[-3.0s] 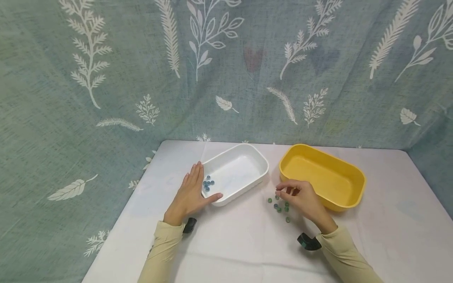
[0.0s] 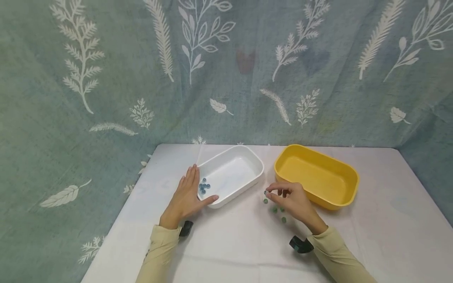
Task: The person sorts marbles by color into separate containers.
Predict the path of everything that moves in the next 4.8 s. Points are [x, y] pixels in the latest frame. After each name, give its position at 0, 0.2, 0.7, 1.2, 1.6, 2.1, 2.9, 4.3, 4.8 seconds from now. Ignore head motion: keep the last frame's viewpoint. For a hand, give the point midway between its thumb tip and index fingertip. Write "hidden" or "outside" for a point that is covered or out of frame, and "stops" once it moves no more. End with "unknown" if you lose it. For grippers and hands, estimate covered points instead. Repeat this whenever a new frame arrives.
blue marble: [266, 193] [260, 187] [246, 172] [229, 158] [217, 154] [210, 157] [209, 166] [211, 182] hidden
right hand: [257, 193] [252, 188] [237, 173] [220, 158] [209, 153] [200, 156] [201, 164] [201, 169] [204, 161]

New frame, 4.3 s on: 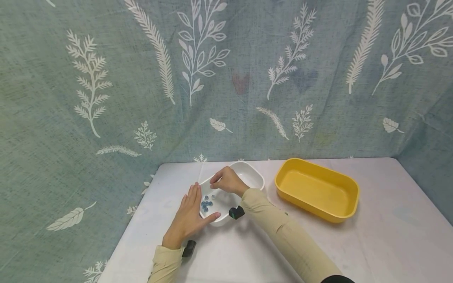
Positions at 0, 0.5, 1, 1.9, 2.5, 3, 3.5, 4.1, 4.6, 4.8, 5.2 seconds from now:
right hand: [203, 184] [205, 177] [217, 174] [277, 169] [320, 171] [332, 174] [330, 180] unknown

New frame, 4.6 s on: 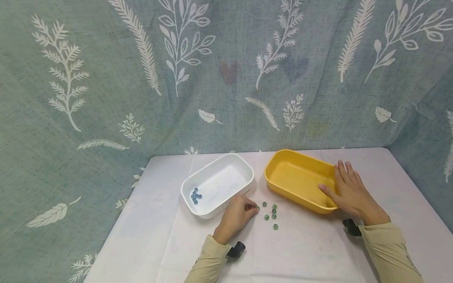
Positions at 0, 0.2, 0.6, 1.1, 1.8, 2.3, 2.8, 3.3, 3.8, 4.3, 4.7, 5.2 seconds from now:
green marble: [258, 208] [258, 208] [260, 204] [261, 188] [268, 173] [273, 168] [279, 167] [282, 169] [278, 186] stops
left hand: [249, 208] [249, 208] [251, 204] [253, 188] [259, 172] [266, 166] [270, 165] [272, 167] [272, 167] [269, 166] [263, 171] [257, 186]

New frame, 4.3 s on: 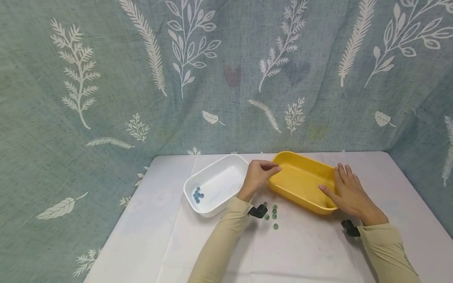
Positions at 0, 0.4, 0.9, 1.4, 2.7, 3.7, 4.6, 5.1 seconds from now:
green marble: [265, 204] [265, 204] [265, 204] [265, 204] [268, 195] [276, 178] [282, 173] [282, 172]
left hand: [271, 167] [265, 171] [258, 186] [257, 200] [261, 195] [268, 178] [273, 172] [273, 172]

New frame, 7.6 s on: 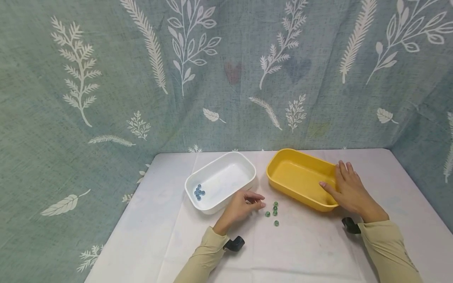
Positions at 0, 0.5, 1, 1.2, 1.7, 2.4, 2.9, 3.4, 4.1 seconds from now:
green marble: [268, 214] [268, 214] [268, 214] [268, 214] [268, 214] [267, 207] [265, 195] [265, 187] [268, 174]
left hand: [256, 202] [258, 209] [259, 212] [259, 212] [260, 213] [258, 207] [257, 195] [258, 187] [260, 174]

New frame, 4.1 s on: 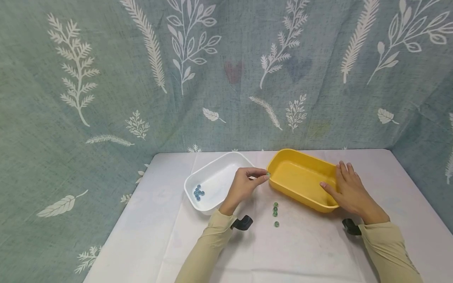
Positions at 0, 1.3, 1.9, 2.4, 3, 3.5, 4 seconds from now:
green marble: [268, 175] [274, 163] [279, 163] [280, 164] [280, 165] [285, 173] [285, 173]
left hand: [260, 175] [266, 163] [270, 163] [270, 163] [270, 164] [269, 164] [267, 164]

